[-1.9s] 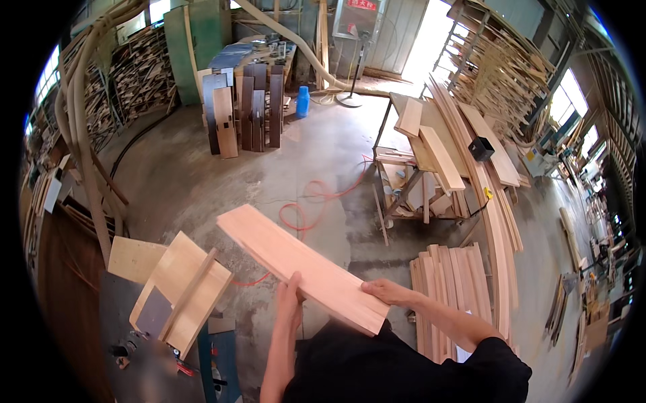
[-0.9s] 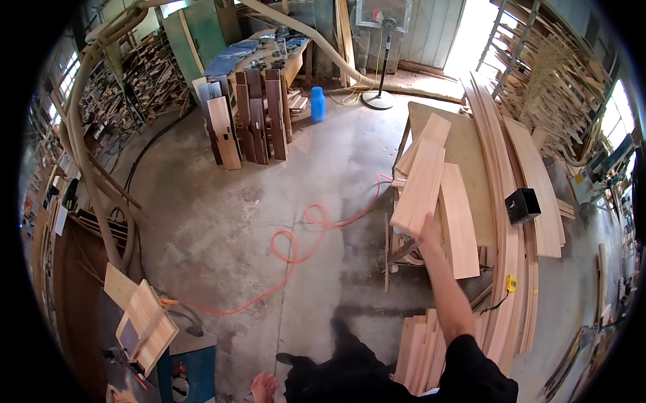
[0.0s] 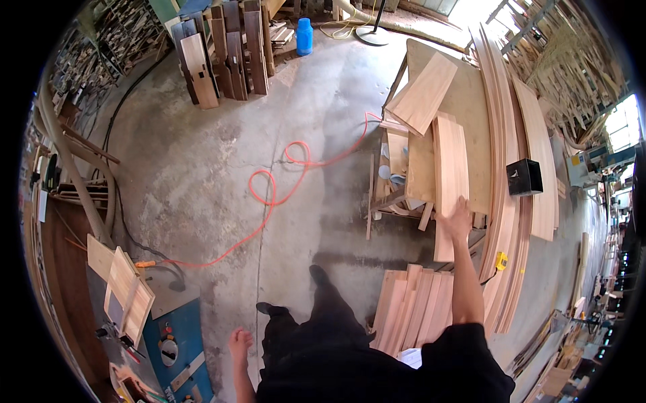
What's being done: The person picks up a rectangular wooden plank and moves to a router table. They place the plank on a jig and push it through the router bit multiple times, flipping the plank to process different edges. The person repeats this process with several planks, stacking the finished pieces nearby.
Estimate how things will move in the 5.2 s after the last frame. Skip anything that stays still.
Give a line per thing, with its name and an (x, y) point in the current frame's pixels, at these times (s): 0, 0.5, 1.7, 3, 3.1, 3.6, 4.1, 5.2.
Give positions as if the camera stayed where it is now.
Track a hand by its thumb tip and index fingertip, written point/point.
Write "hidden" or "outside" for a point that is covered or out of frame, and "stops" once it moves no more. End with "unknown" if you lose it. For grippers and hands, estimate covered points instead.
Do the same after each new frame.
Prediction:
light wooden plank: (452, 184) (435, 253) (162, 329) (114, 283) (113, 287) (118, 296) (123, 303) (122, 304)
wooden jig with toggle clamp: (128, 296) (128, 296) (128, 296) (141, 303) (140, 304) (137, 305) (139, 306) (143, 304)
left hand: (241, 332)/(242, 328) (313, 276)/(314, 268) (149, 361)/(148, 339) (136, 349)/(136, 348) (140, 352)/(139, 350) stops
right hand: (438, 214)/(464, 196) (433, 318)/(387, 301) (216, 356)/(204, 358) (107, 267)/(115, 262) (106, 273)/(113, 267) (111, 290)/(115, 283) (116, 300)/(122, 293) (118, 306)/(118, 301)

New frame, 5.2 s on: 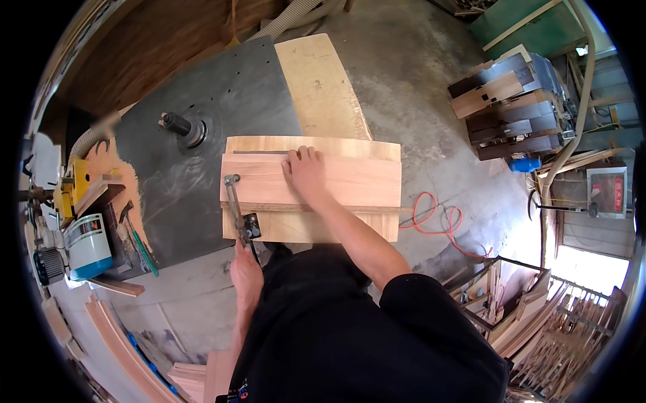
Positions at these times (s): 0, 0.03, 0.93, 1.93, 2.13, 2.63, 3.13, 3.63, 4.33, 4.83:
light wooden plank: (312, 181) (310, 181) (267, 181) (253, 168) (254, 164) (257, 158) (265, 152) (280, 178) (291, 191) (291, 191)
wooden jig with toggle clamp: (311, 195) (309, 195) (238, 198) (211, 180) (212, 177) (216, 170) (227, 164) (255, 190) (265, 211) (265, 212)
left hand: (247, 249)/(238, 237) (247, 247)/(238, 236) (215, 227)/(213, 228) (202, 207)/(201, 205) (203, 203)/(201, 200) (202, 192)/(203, 191) (206, 184)/(206, 184) (225, 219)/(221, 219) (226, 253)/(225, 247) (225, 254)/(222, 246)
right hand: (285, 162)/(292, 158) (285, 162)/(292, 157) (247, 178)/(248, 154) (248, 166)/(250, 143) (247, 163)/(251, 140) (251, 156)/(257, 134) (256, 149)/(264, 128) (263, 169)/(269, 144) (267, 179)/(284, 164) (264, 176)/(283, 163)

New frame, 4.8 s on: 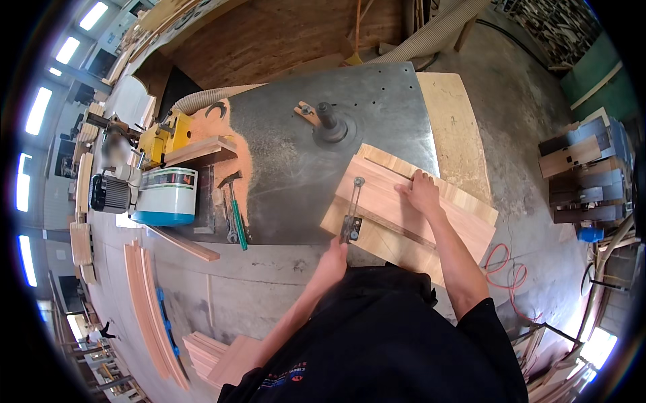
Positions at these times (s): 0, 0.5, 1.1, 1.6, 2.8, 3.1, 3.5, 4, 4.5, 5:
light wooden plank: (416, 208) (415, 207) (414, 208) (391, 196) (390, 175) (394, 171) (396, 169) (398, 169) (400, 167) (404, 164)
wooden jig with toggle clamp: (408, 217) (407, 216) (408, 217) (384, 205) (377, 184) (379, 181) (382, 180) (383, 179) (385, 179) (389, 177)
left hand: (345, 245)/(341, 238) (344, 245)/(338, 235) (352, 239)/(340, 231) (327, 222)/(320, 217) (329, 196)/(325, 194) (332, 190)/(327, 187) (334, 186)/(330, 183) (335, 183)/(331, 180) (337, 179)/(333, 178) (342, 177)/(336, 178)
right hand: (397, 187)/(415, 181) (397, 188)/(412, 180) (392, 198)/(404, 179) (373, 186)/(380, 166) (383, 171)/(390, 151) (385, 168)/(395, 149) (388, 165)/(398, 147) (391, 164)/(400, 146) (392, 162)/(403, 145) (397, 157)/(405, 139)

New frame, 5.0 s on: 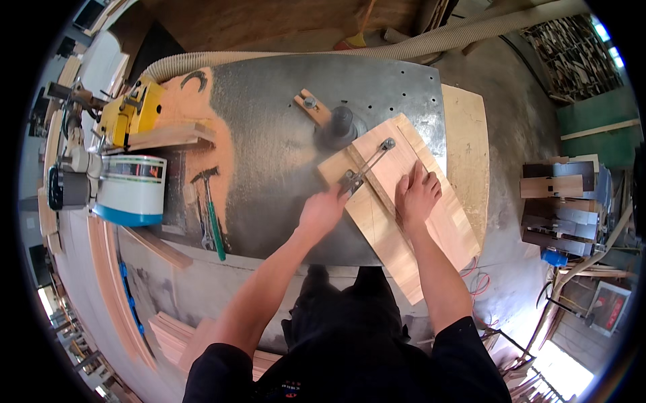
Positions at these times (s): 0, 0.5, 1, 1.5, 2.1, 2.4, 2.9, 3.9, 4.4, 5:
light wooden plank: (414, 189) (417, 227) (419, 234) (439, 220) (461, 210) (441, 224) (435, 227) (417, 231) stops
wooden jig with toggle clamp: (398, 203) (408, 236) (403, 245) (398, 248) (398, 252) (400, 250) (402, 253) (404, 246) stops
left hand: (346, 196)/(337, 193) (355, 256)/(344, 251) (347, 270)/(337, 257) (347, 267)/(335, 254) (351, 261)/(345, 253) (348, 269)/(345, 266) (342, 271)/(339, 270) (347, 267)/(340, 264) (352, 260)/(336, 249) (351, 258)/(338, 252)
right hand: (407, 179)/(420, 162) (403, 216)/(416, 196) (411, 222)/(428, 216) (457, 203)/(459, 206) (481, 233)/(472, 227) (448, 244)/(440, 244) (427, 251)/(446, 216) (413, 249)/(421, 217) (412, 234)/(423, 214) (415, 226)/(431, 214)

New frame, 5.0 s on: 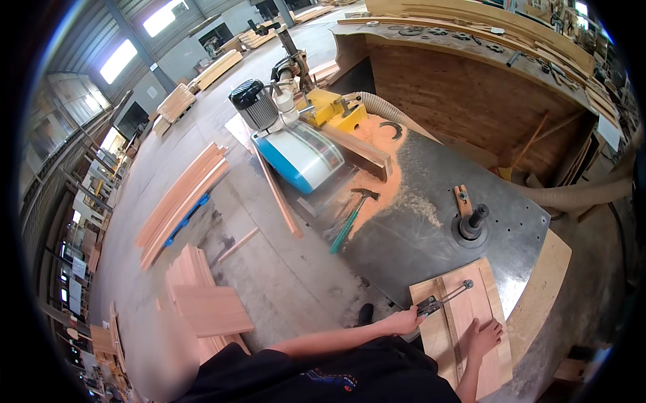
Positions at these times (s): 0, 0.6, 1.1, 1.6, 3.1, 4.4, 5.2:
light wooden plank: (475, 330) (476, 328) (477, 329) (477, 331) (473, 300) (487, 299) (481, 326)
wooden jig with toggle clamp: (459, 331) (463, 331) (460, 332) (461, 333) (459, 300) (473, 297) (465, 329)
left hand: (423, 316)/(414, 309) (422, 317)/(412, 306) (421, 317)/(413, 307) (427, 317)/(419, 308) (425, 278)/(420, 273) (449, 266)/(442, 262) (432, 314)/(426, 306)
right hand: (478, 323)/(494, 321) (489, 315)/(492, 321) (483, 320)/(488, 321) (484, 319)/(493, 318) (471, 295)/(485, 285) (488, 293)/(502, 286) (482, 319)/(500, 308)

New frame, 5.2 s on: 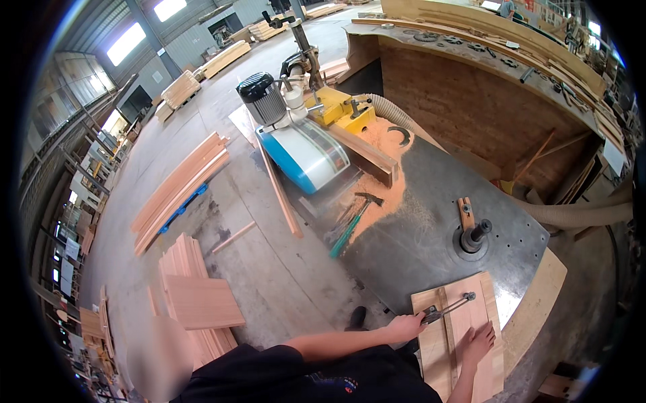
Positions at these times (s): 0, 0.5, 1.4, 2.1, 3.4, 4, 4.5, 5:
light wooden plank: (472, 340) (471, 343) (465, 341) (466, 343) (465, 321) (464, 313) (469, 311) (475, 312)
wooden jig with toggle clamp: (456, 342) (456, 344) (453, 344) (453, 345) (452, 325) (452, 314) (457, 309) (463, 308)
left hand: (425, 324)/(420, 316) (416, 329)/(412, 321) (413, 329)/(407, 321) (413, 328)/(409, 319) (416, 302)/(408, 296) (415, 291)/(409, 284) (426, 286)/(421, 280) (438, 280)/(433, 275)
right hand: (473, 332)/(492, 322) (468, 338)/(485, 339) (479, 330)/(484, 336) (478, 333)/(486, 336) (462, 313)/(476, 305) (461, 307)/(476, 298) (469, 306)/(484, 297) (477, 306)/(492, 299)

